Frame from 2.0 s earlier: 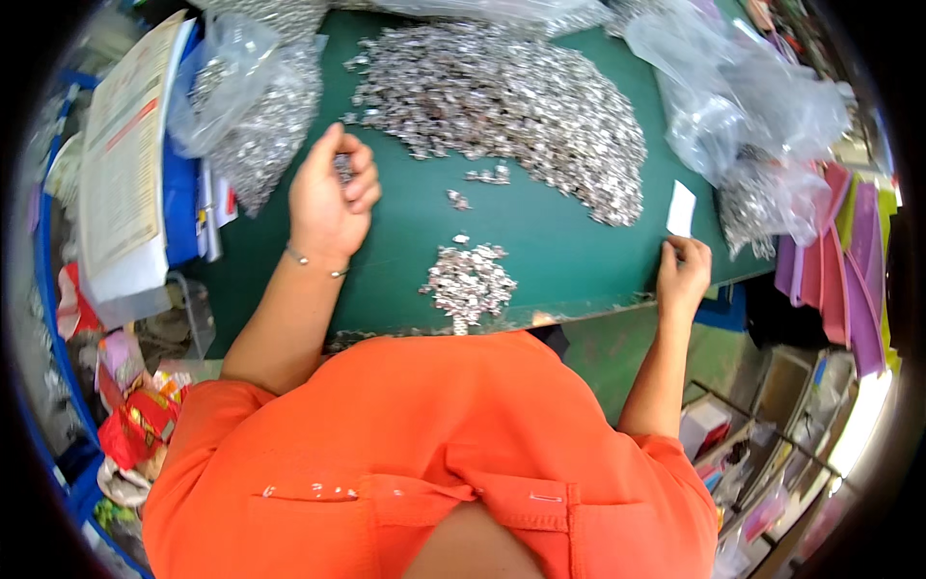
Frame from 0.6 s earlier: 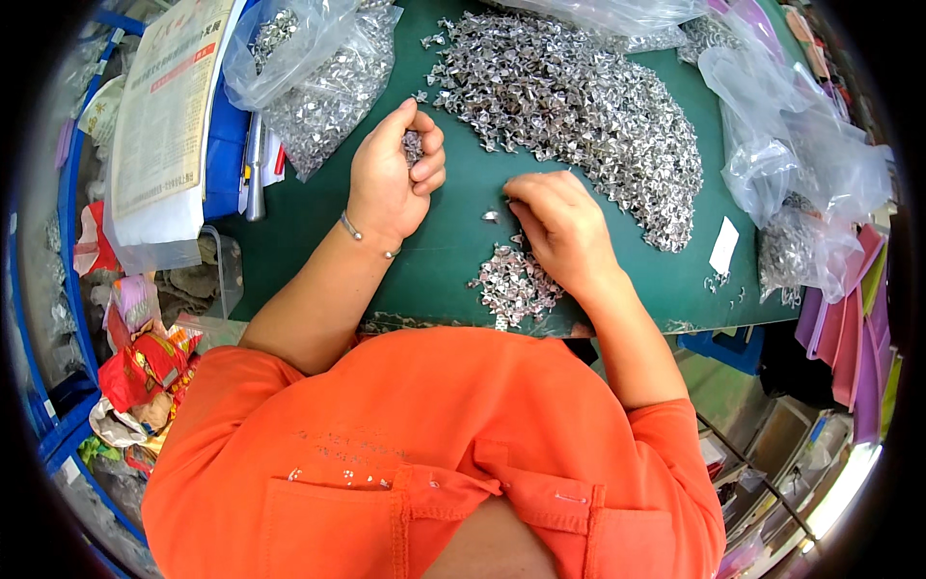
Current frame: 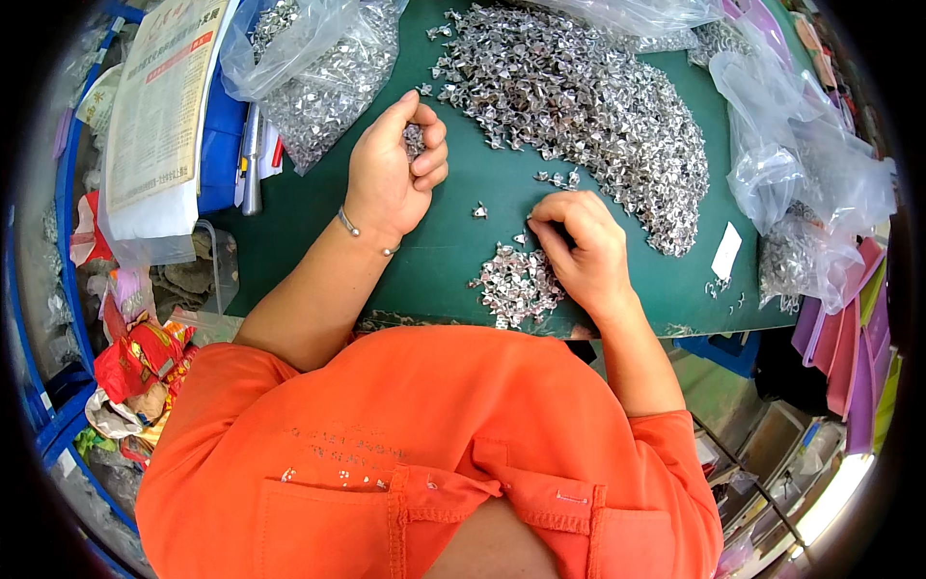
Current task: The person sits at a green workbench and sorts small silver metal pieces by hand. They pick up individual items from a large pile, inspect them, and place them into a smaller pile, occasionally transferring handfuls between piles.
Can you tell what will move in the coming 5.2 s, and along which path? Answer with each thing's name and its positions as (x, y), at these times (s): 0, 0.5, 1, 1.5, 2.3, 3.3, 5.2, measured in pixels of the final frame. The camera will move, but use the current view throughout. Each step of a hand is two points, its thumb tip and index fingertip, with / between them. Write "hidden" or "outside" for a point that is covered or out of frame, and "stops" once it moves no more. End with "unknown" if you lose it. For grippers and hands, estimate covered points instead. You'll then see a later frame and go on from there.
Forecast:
handful of silver metal pieces: (414, 140) (449, 160) (437, 146) (436, 149) (477, 204) (459, 171) (456, 171)
small silver metal piece: (479, 211) (479, 211) (479, 211) (531, 213) hidden hidden hidden
left hand: (406, 95)/(424, 116) (447, 107)/(472, 140) (437, 102)/(455, 125) (436, 103)/(454, 127) (496, 146)/(514, 190) (470, 127)/(485, 154) (465, 126)/(483, 153)
right hand: (540, 219)/(543, 215) (509, 192)/(512, 180) (571, 184)/(569, 176) (540, 220)/(542, 209) (555, 183)/(556, 174) (557, 221)/(560, 212) (574, 216)/(575, 206)

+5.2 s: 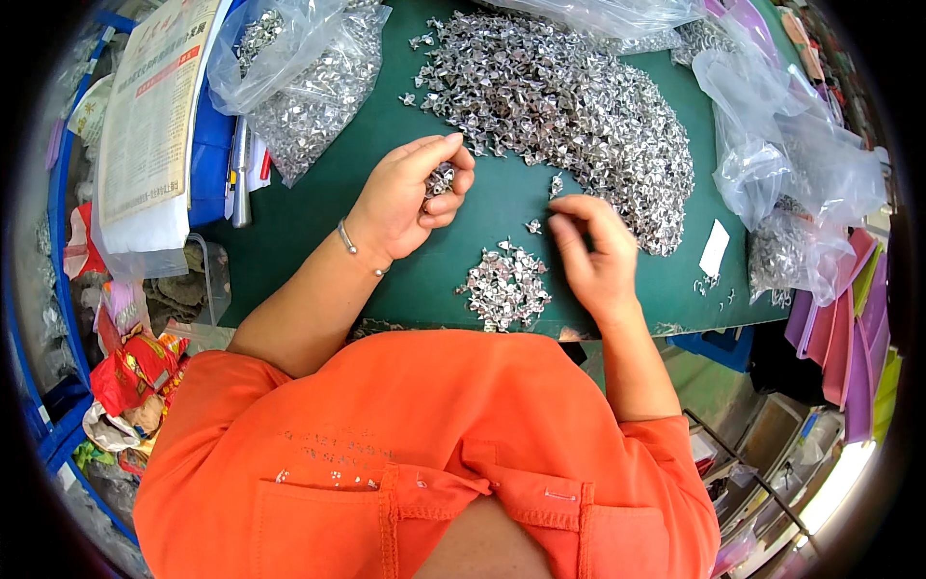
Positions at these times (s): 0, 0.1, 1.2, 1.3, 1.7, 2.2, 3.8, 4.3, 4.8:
handful of silver metal pieces: (440, 179) (440, 179) (439, 179) (439, 180) (437, 179) hidden hidden (415, 160) (414, 159)
right hand: (558, 220)/(559, 211) (543, 236)/(543, 228) (568, 217)/(573, 208) (571, 218)/(577, 208) (549, 213)/(549, 206) (539, 231)/(543, 223) (569, 219)/(569, 210) (553, 208)/(549, 203) (549, 229)/(548, 223)

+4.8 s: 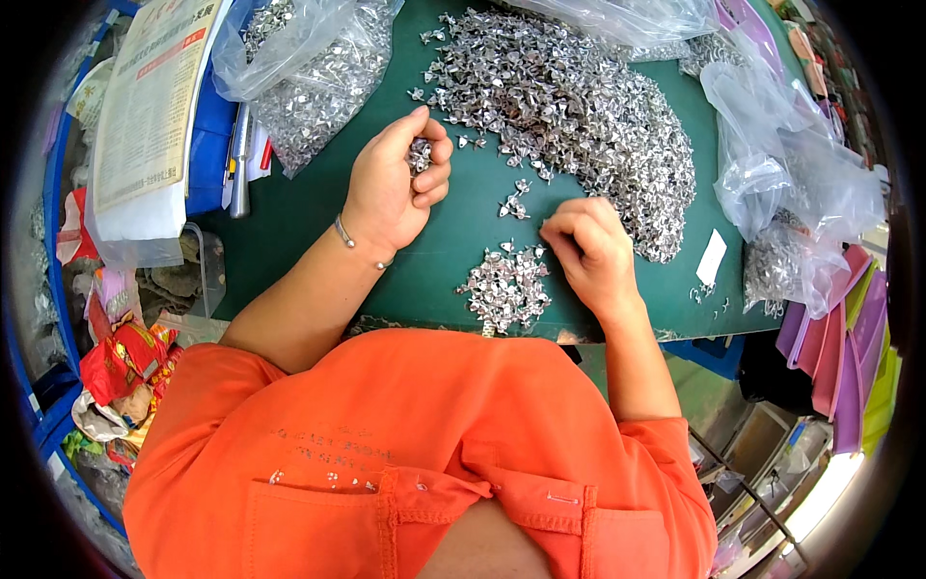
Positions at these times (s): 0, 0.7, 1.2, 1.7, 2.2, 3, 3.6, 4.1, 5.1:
right hand: (550, 232)/(551, 226) (538, 221)/(540, 216) (556, 222)/(552, 212) (556, 205)/(553, 193) (536, 235)/(529, 220) (535, 233)/(533, 227) (534, 233)/(526, 230) (536, 217)/(534, 210) (525, 259)/(517, 238)

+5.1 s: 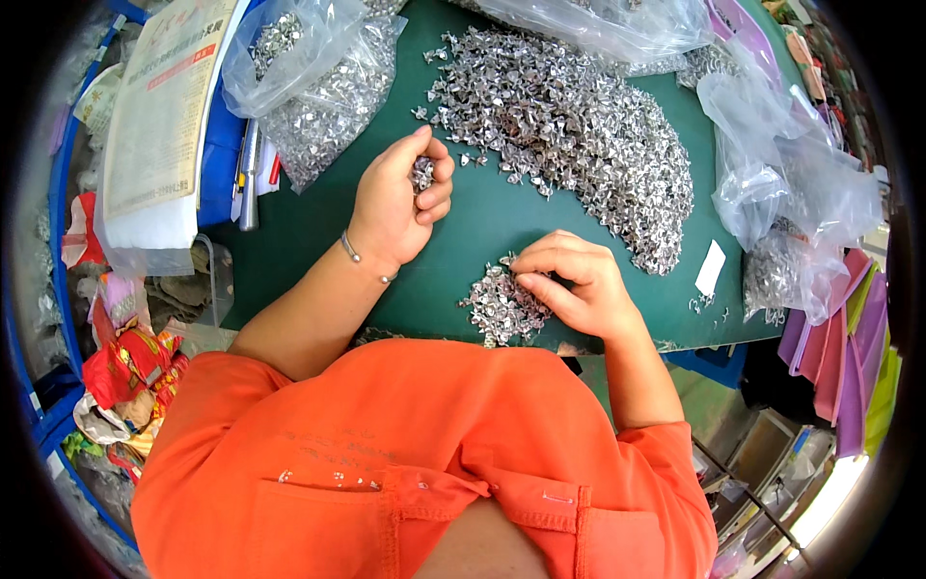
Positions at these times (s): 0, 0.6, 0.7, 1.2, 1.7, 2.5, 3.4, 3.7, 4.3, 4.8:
right hand: (526, 273)/(517, 252) (571, 213)/(562, 198) (563, 223)/(557, 210) (566, 232)/(566, 227) (533, 219)/(526, 208) (517, 247)/(497, 227) (553, 239)/(553, 233) (575, 237)/(576, 233) (542, 232)/(535, 226) (549, 239)/(548, 237)

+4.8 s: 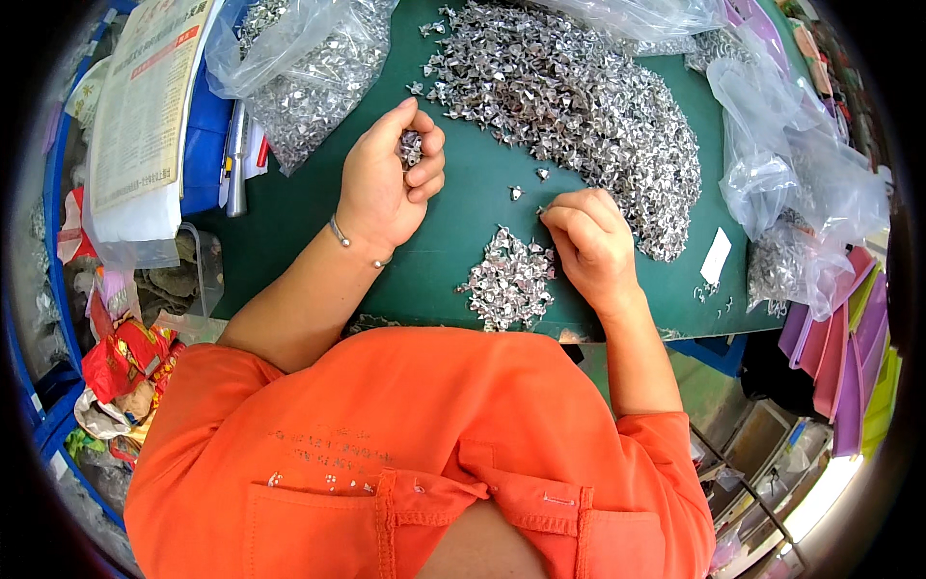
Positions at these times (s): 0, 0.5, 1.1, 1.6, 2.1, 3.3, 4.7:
handful of silver metal pieces: (409, 149) (409, 148) hidden hidden (411, 149) (384, 128) hidden
small silver metal piece: (543, 174) (543, 174) (551, 188) (549, 204) (546, 220) hidden hidden
right hand: (551, 222)/(550, 220) (536, 244)/(537, 234) (556, 202)/(553, 185) (562, 219)/(561, 214) (546, 229)/(551, 220) (544, 250)/(541, 240) (539, 250)/(540, 247)

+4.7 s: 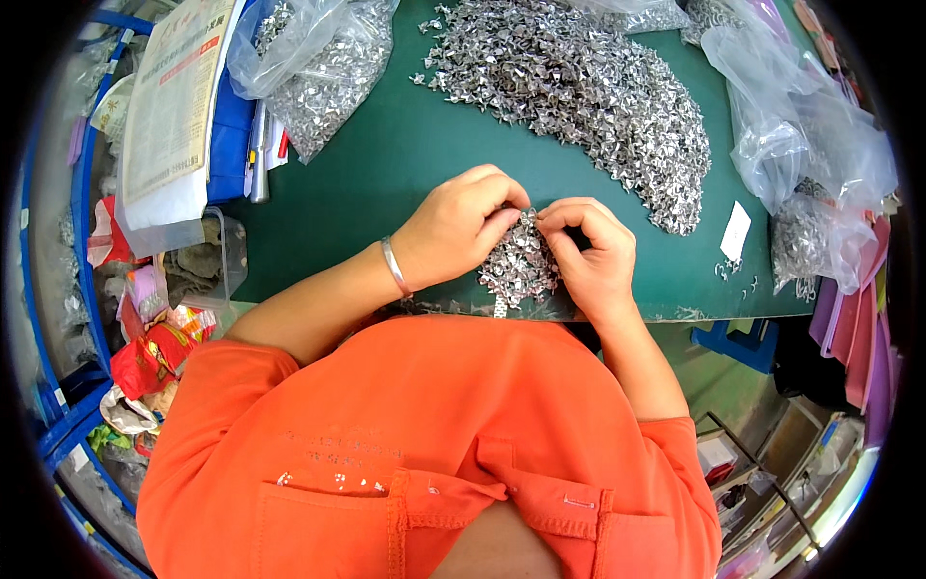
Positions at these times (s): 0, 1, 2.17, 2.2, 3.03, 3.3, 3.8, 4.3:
small pile of silver metal pieces: (519, 262) (511, 255) outside outside hidden hidden hidden hidden
small cluster of silver metal pieces: hidden hidden (485, 203) (485, 203) (447, 199) hidden hidden hidden
left hand: (510, 211)/(520, 200) (473, 220)/(482, 203) (452, 245)/(450, 180) (448, 245)/(444, 180) (394, 161)/(389, 148) (457, 210)/(446, 154) (444, 153)/(444, 140) (487, 214)/(497, 191)
right hand: (549, 226)/(549, 221) (512, 315)/(523, 213) outside outside (447, 209)/(462, 206) outside (477, 154)/(453, 118) (590, 216)/(573, 191)

